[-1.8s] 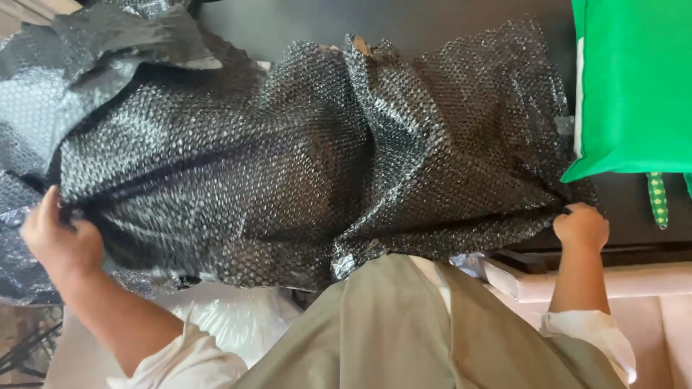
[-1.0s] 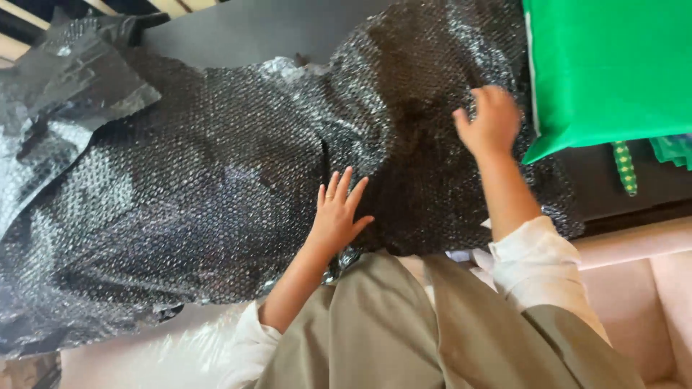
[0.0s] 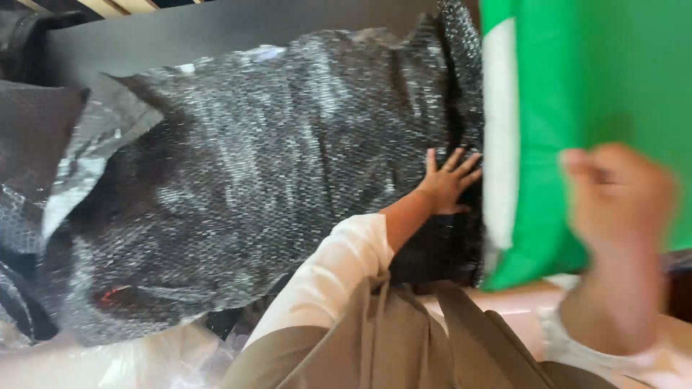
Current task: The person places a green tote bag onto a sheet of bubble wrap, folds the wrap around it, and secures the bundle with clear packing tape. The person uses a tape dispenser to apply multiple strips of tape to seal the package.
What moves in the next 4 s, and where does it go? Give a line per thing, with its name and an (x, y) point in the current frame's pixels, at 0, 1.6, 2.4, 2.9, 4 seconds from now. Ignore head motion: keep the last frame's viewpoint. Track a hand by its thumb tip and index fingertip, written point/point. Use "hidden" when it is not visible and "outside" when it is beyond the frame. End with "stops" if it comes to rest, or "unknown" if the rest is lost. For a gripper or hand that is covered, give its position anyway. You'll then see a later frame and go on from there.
black bubble wrap sheet: (265, 173) (196, 182) (153, 209) (103, 205) (101, 229)
green tote bag: (595, 119) (453, 143) (355, 163) (354, 164) (251, 208)
left hand: (463, 213)/(473, 172) (311, 226)/(288, 172) (111, 188)/(110, 167) (83, 193)/(51, 183) (95, 306)/(70, 323)
right hand: (568, 153)/(588, 188) (612, 186)/(625, 215) (460, 181)/(470, 197) (458, 182)/(467, 188) (245, 263)/(230, 227)

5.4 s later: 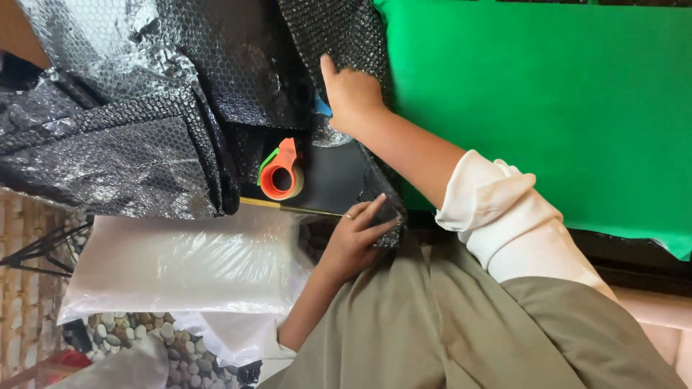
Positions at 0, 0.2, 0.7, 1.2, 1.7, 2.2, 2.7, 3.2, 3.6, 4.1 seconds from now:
black bubble wrap sheet: (351, 49) (386, 166) (420, 117) (425, 85) (415, 65) (428, 88) (453, 76) (427, 69) (435, 82) (442, 47)
green tote bag: (541, 113) (541, 113) (541, 113) (541, 113) (541, 113) (613, 93) (597, 98) (595, 89) (572, 110) (567, 83)
left hand: (373, 232)/(395, 220) (385, 236)/(413, 224) (429, 247)/(436, 230) (394, 8)/(362, 24) outside (404, 117)/(370, 77) (423, 138)/(381, 104) (419, 98)/(379, 57) (426, 110)/(395, 60) (458, 163)/(457, 100)
right hand: (336, 118)/(328, 62) (379, 81)/(366, 42) (437, 112)/(459, 86) (419, 130)/(447, 81) (419, 122)/(446, 74) (506, 129)/(542, 80) outside/(686, 153) (682, 131)/(689, 134) outside/(687, 150) (674, 229)/(681, 231)

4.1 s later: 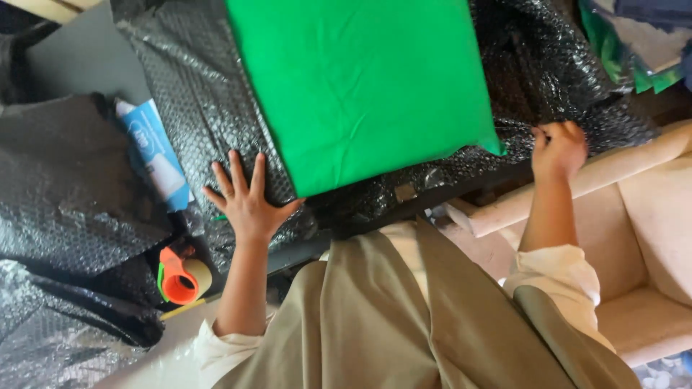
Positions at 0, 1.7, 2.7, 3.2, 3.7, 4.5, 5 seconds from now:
black bubble wrap sheet: (216, 119) (588, 19) (359, 102) (355, 111) (356, 94) (345, 79) (333, 61)
left hand: (304, 199)/(260, 154) (351, 186)/(321, 132) (273, 130)/(270, 112) (262, 128)/(261, 111) (297, 142)/(265, 114) (293, 149)/(266, 121) (297, 140)/(271, 111)

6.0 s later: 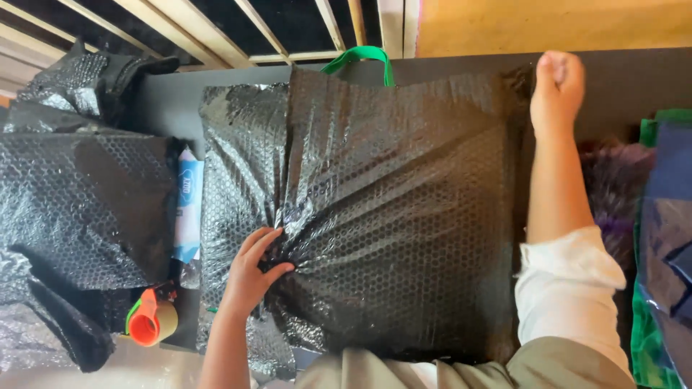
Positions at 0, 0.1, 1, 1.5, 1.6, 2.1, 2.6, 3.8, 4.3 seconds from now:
black bubble wrap sheet: (368, 216) (351, 234) (173, 388) (215, 356) (213, 358) (211, 360) (252, 345) (376, 362) outside
left hand: (289, 267)/(281, 231) (287, 267)/(278, 230) (260, 330)/(258, 273) (265, 287)/(263, 255) (276, 280)/(262, 246) (280, 275)/(278, 249) (276, 277)/(271, 254) (331, 290)/(272, 244) (193, 315)/(139, 310)
right hand: (541, 66)/(541, 64) (523, 99)/(523, 88) (264, 306)/(274, 308) (274, 304)/(279, 294) (274, 311)/(277, 292) (259, 356)/(256, 333) (451, 339)/(481, 334) (568, 332)/(590, 317) (444, 345)/(460, 323)

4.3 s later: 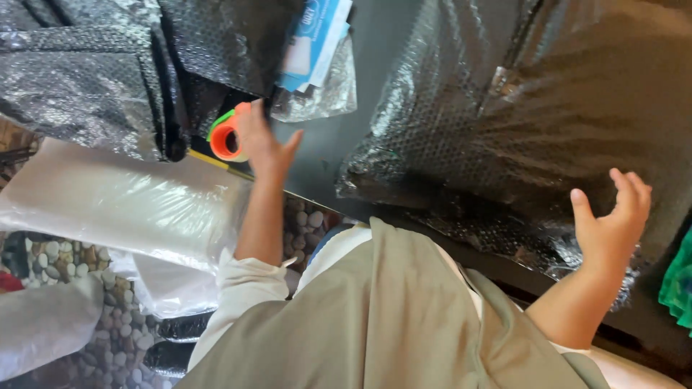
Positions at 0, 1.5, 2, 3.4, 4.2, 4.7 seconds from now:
orange tape dispenser: (228, 136) (340, 169) (344, 172) (332, 197) (328, 191) (317, 196)
strip of clear packing tape: hidden hidden hidden (387, 185) (393, 175) (375, 169)
left hand: (302, 133)/(262, 104) (337, 187)/(333, 184) (339, 188)/(329, 193) (318, 203)/(313, 210) (303, 196)/(315, 197) (293, 206)/(298, 207)
right hand: (578, 194)/(610, 172) (365, 154)/(371, 159) (359, 162)/(366, 166) (413, 167)/(430, 167) (414, 160)/(431, 167) (390, 153)/(405, 156)

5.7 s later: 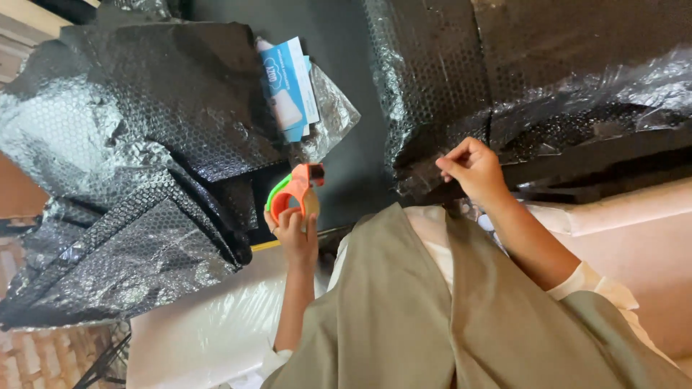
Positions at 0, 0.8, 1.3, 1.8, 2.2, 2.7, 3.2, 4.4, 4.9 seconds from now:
black bubble wrap sheet: (530, 59) outside outside (535, 9) (524, 18) (524, 15) (508, 35) stops
orange tape dispenser: (295, 196) (302, 197) (302, 197) (302, 197) (302, 197) (302, 197) (302, 197) (305, 193) (333, 223)
strip of clear packing tape: (422, 176) outside (497, 6) (469, 7) (458, 17) (465, 13) stops
left hand: (317, 215)/(308, 221) (477, 58)/(467, 45) (474, 44)/(460, 54) (472, 53)/(464, 44) (476, 55)/(446, 24) (474, 59)/(444, 28) (482, 111)/(477, 64) (323, 216)/(281, 182) (367, 243)/(311, 214)
right hand: (437, 160)/(449, 158) outside outside/(509, 1) (447, 14)/(483, 13) (467, 16)/(481, 13) (480, 30)/(483, 4) (651, 15)/outside (507, 126)/(500, 111) (339, 193)/(333, 184)

